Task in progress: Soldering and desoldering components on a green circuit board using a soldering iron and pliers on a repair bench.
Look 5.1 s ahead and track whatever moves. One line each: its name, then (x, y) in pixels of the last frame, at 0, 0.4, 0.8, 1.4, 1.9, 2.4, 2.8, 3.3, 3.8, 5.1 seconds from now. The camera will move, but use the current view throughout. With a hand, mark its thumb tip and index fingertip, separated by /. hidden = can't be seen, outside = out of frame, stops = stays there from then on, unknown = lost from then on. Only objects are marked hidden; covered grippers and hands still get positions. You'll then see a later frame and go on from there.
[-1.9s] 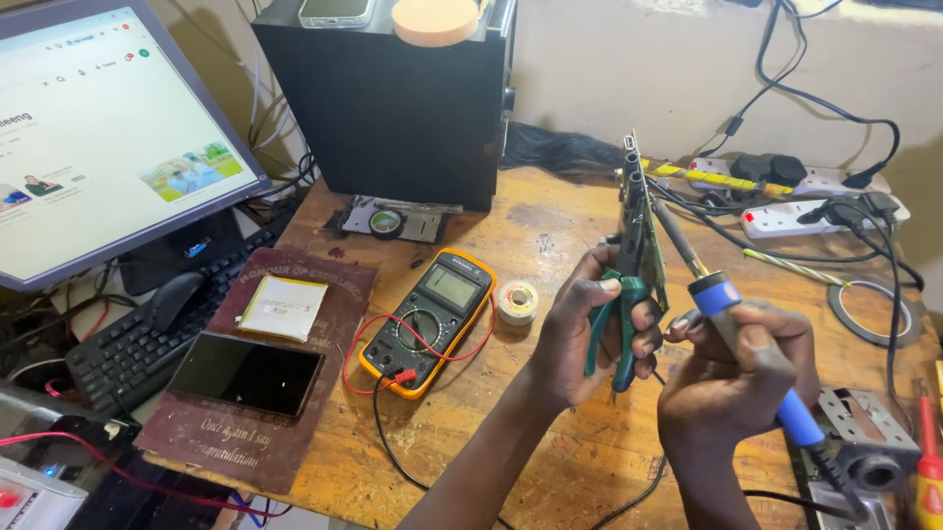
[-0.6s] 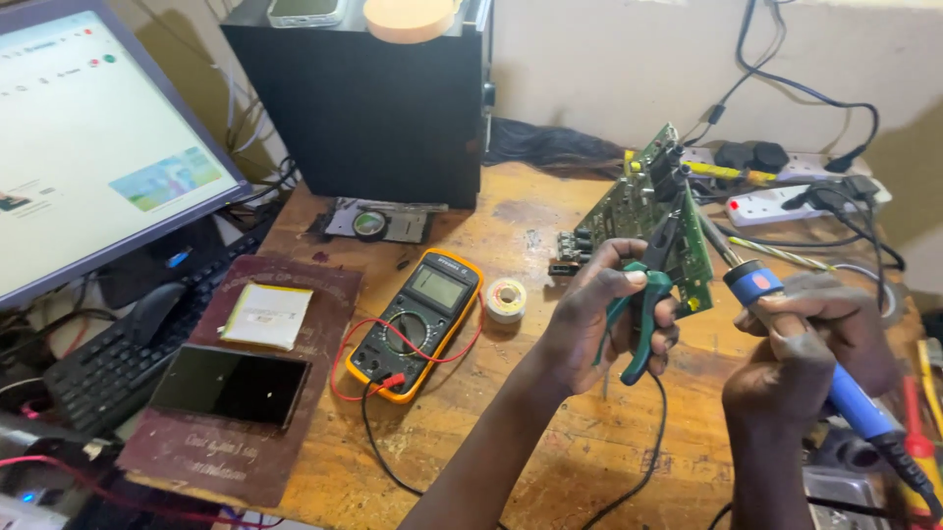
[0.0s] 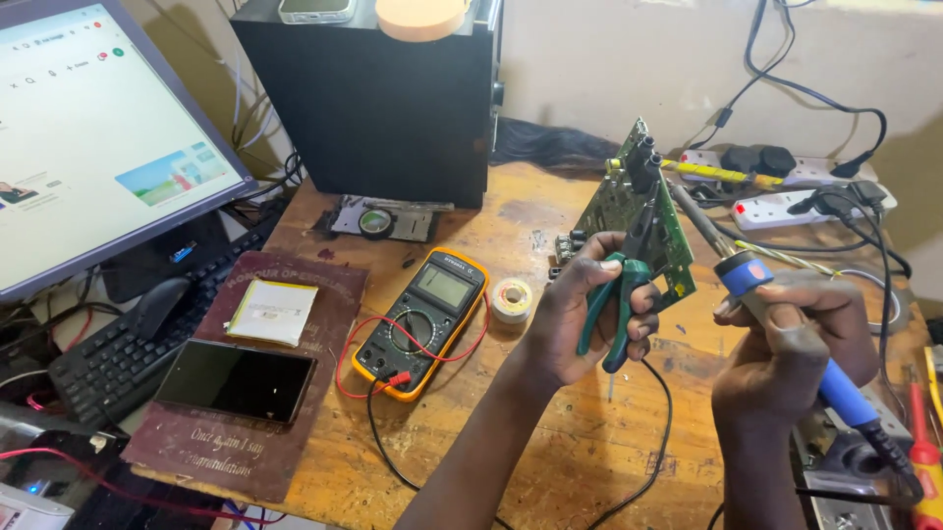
green circuit board: (634, 218) (639, 220) (635, 221) (636, 227) (654, 223) (651, 242) (667, 254) (654, 257) (663, 258) (664, 252)
green-handled pliers: (625, 280) (628, 284) (619, 283) (625, 283) (627, 271) (586, 257) (625, 225) (607, 226) (615, 215) (601, 302)
blue soldering iron: (756, 287) (766, 285) (764, 285) (803, 251) (730, 297) (704, 298) (701, 299) stops
left hand: (615, 272)/(627, 249) (617, 275)/(629, 253) (612, 276)/(623, 250) (614, 271)/(619, 304) (631, 270)/(635, 239) (628, 270)/(618, 249) (663, 230)/(651, 229) (639, 220)/(631, 218) (654, 217)/(650, 203) (614, 338)/(615, 291)
right hand: (777, 319)/(771, 299) (791, 316)/(781, 296) (796, 315)/(780, 292) (742, 263)/(812, 243) (673, 260)/(728, 266) (661, 273)/(714, 281) (659, 276)/(706, 283) (659, 279)/(698, 288) (653, 279)/(701, 285) (660, 281)/(692, 290)

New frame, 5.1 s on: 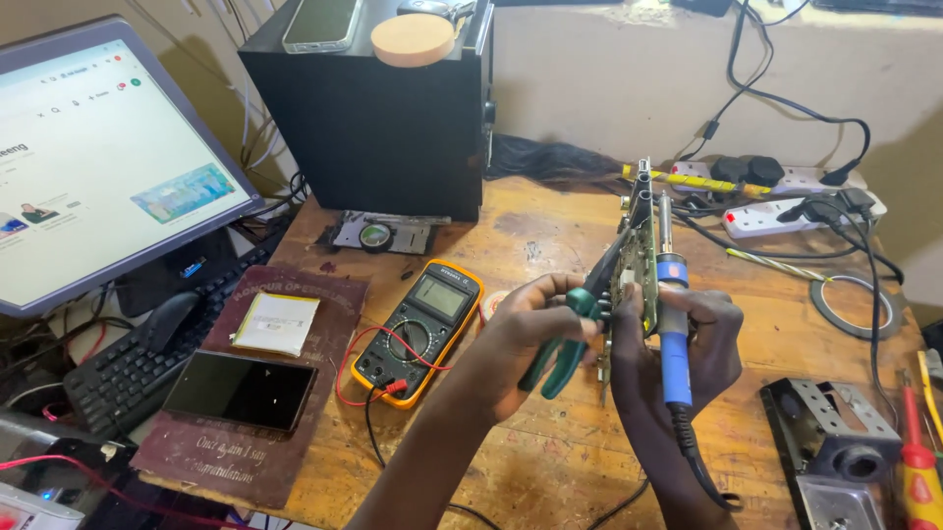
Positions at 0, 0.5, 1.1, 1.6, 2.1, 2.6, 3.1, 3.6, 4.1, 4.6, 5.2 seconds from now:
green circuit board: (641, 258) (650, 251) (634, 252) (639, 258) (645, 258) (631, 274) (625, 276) (626, 278) (630, 276) (624, 261) (615, 255)
green-handled pliers: (582, 306) (555, 301) (555, 299) (554, 311) (559, 315) (552, 304) (547, 308) (544, 304) (545, 311) (552, 309) (554, 309)
blue soldering iron: (672, 299) (659, 298) (624, 303) (630, 301) (639, 301) (601, 303) (593, 303) (589, 303) (585, 306) (605, 303) (610, 304)
left hand: (593, 339)/(597, 295) (570, 315)/(566, 290) (566, 311)/(556, 277) (554, 318)/(548, 299) (560, 336)/(551, 305) (542, 320)/(546, 289) (542, 332)/(550, 288) (538, 303)/(545, 286) (543, 291)/(551, 298) (537, 286)/(563, 309) (557, 303)/(560, 290)
right hand: (638, 286)/(667, 293) (634, 281)/(642, 292) (603, 291)/(604, 296) (612, 286)/(609, 295) (610, 289)/(621, 297) (580, 303)/(581, 305) (577, 304)/(572, 305) (543, 336)/(573, 308) (561, 313)/(568, 310) (580, 311)/(587, 308) (588, 307)/(595, 307)

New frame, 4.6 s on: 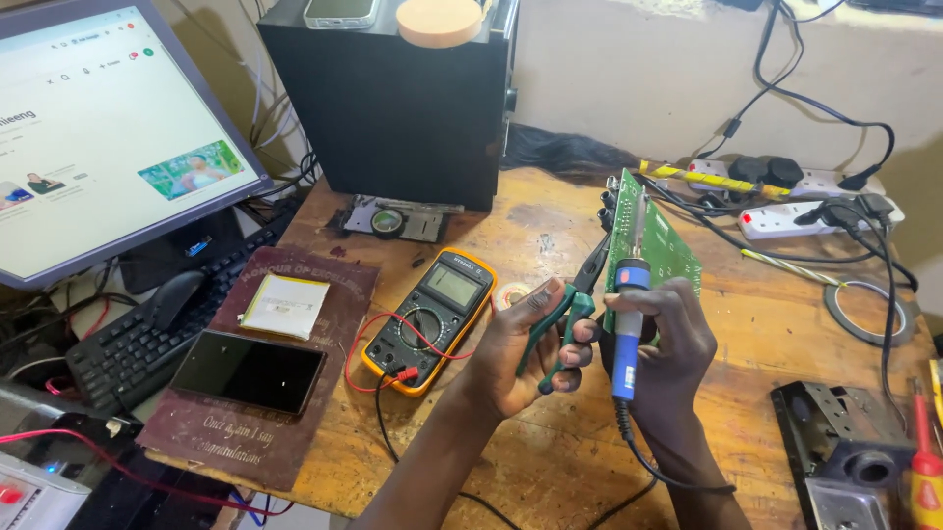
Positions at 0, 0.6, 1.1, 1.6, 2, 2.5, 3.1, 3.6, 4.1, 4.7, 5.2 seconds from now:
green circuit board: (653, 258) (643, 251) (649, 253) (630, 259) (610, 268) (607, 259) (600, 230) (606, 228) (607, 229) (610, 231) (617, 232)
green-handled pliers: (575, 303) (578, 303) (571, 298) (541, 293) (529, 298) (520, 285) (518, 260) (520, 263) (519, 263) (520, 263) (527, 262)
blue soldering iron: (631, 299) (634, 301) (624, 304) (594, 299) (693, 284) (717, 279) (644, 348) (623, 334) stops
left hand: (560, 279)/(586, 304) (583, 298)/(584, 285) (580, 296)/(583, 284) (544, 277)/(548, 275) (532, 278)/(533, 280) (524, 252)/(526, 257) (517, 235)/(521, 230) (520, 239)/(521, 235) (518, 238)/(521, 236) (519, 238)/(522, 236) (528, 246)/(528, 243)
right hand: (603, 307)/(612, 303) (611, 303)/(619, 303) (581, 313)/(605, 308) (567, 321)/(577, 301) (697, 284)/(700, 267) (732, 269)/(718, 260) (640, 340)/(640, 325) (616, 329)/(615, 312) stops

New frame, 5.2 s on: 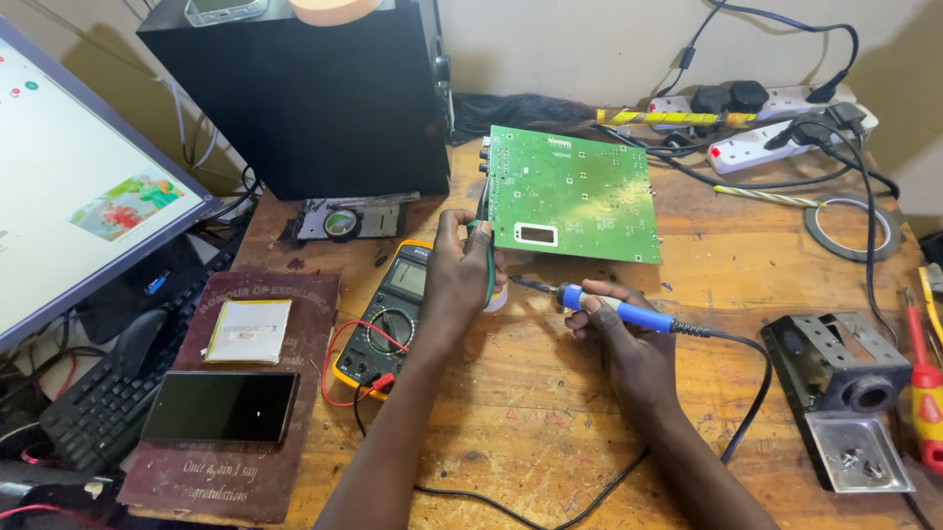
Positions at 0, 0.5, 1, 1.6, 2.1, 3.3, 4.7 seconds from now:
blue soldering iron: (597, 305) (596, 306) (598, 305) (600, 301) (599, 300) (599, 301) (639, 298)
right hand: (590, 300)/(585, 281) (592, 300)/(588, 283) (595, 299)/(590, 281) (595, 292)/(591, 281) (598, 293)/(594, 279) (593, 294)/(588, 282) (648, 288)/(631, 282)

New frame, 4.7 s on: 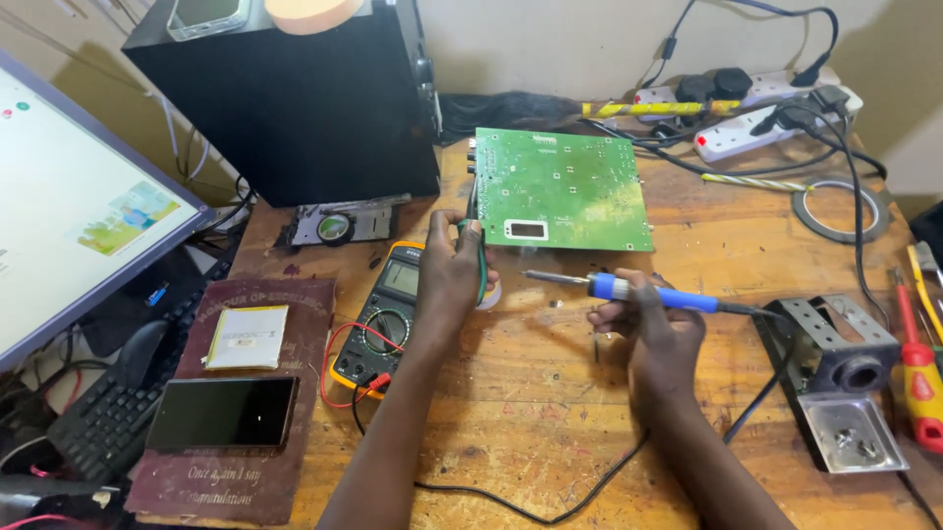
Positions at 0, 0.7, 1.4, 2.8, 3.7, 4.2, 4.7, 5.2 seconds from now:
green circuit board: (560, 188) (546, 195) (540, 192) (539, 194) (542, 196) (552, 193) (549, 185) (530, 174)
green-handled pliers: (477, 240) (470, 247) (474, 246) (470, 248) (478, 243) (489, 244) (503, 244) (496, 236)
blue soldering iron: (629, 290) (641, 226) (567, 196) (558, 209) (515, 257) (521, 259) (536, 254) (565, 244)
left hand: (471, 224)/(473, 221) (467, 232)/(471, 235) (465, 235)/(473, 234) (463, 235)/(470, 232) (461, 241)/(476, 233) (473, 243)/(487, 235) (483, 240)/(497, 226) (476, 235)/(495, 219)
right hand: (638, 280)/(622, 275) (660, 209)/(628, 217) (563, 185)/(561, 177) (553, 207)/(553, 195) (505, 252)/(513, 248) (513, 252)/(521, 252) (517, 241)/(526, 242) (573, 242)/(577, 234)

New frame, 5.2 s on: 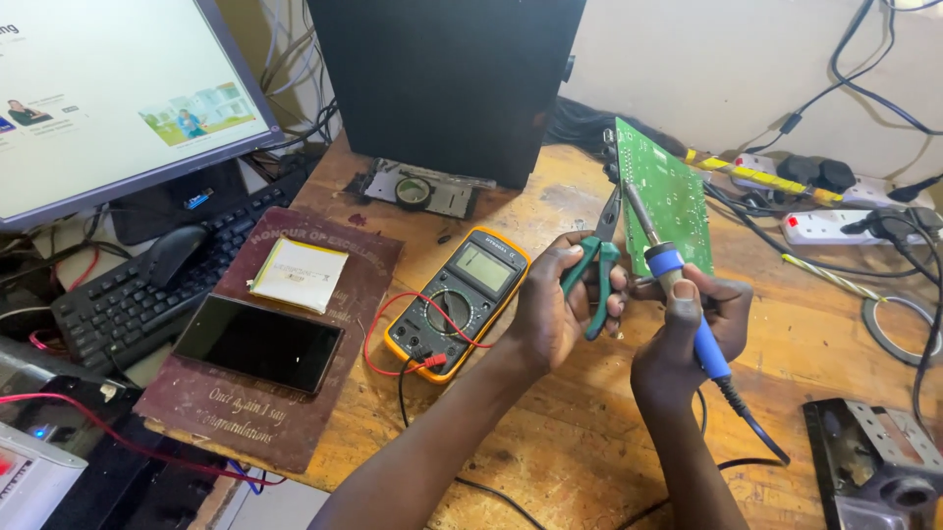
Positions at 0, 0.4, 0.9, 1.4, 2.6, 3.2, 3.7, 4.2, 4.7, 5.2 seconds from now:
green circuit board: (663, 206) (665, 198) (653, 196) (653, 194) (659, 196) (680, 197) (694, 197) (702, 194) (720, 196) (729, 200)
green-handled pliers: (600, 255) (606, 257) (603, 263) (605, 264) (634, 269) (658, 271) (676, 267) (685, 264) (719, 263) (721, 267)
blue soldering iron: (676, 286) (694, 283) (702, 282) (702, 281) (740, 284) (770, 286) (788, 286) (798, 283) (838, 283) (849, 284)
left hand: (581, 248)/(601, 238) (585, 256)/(608, 244) (578, 260)/(606, 268) (580, 261)/(609, 275) (614, 266)/(644, 276) (638, 266)/(663, 284) (655, 263)/(688, 270) (664, 256)/(708, 250) (695, 261)/(739, 250) (697, 267)/(742, 255)
right hand: (690, 287)/(689, 279) (716, 283)/(709, 278) (733, 288)/(716, 274) (735, 287)/(721, 275) (776, 297)/(751, 303) (810, 302)/(776, 303) (826, 304)/(797, 299) (836, 299)/(812, 299) (875, 302)/(858, 297) (898, 301)/(865, 299)

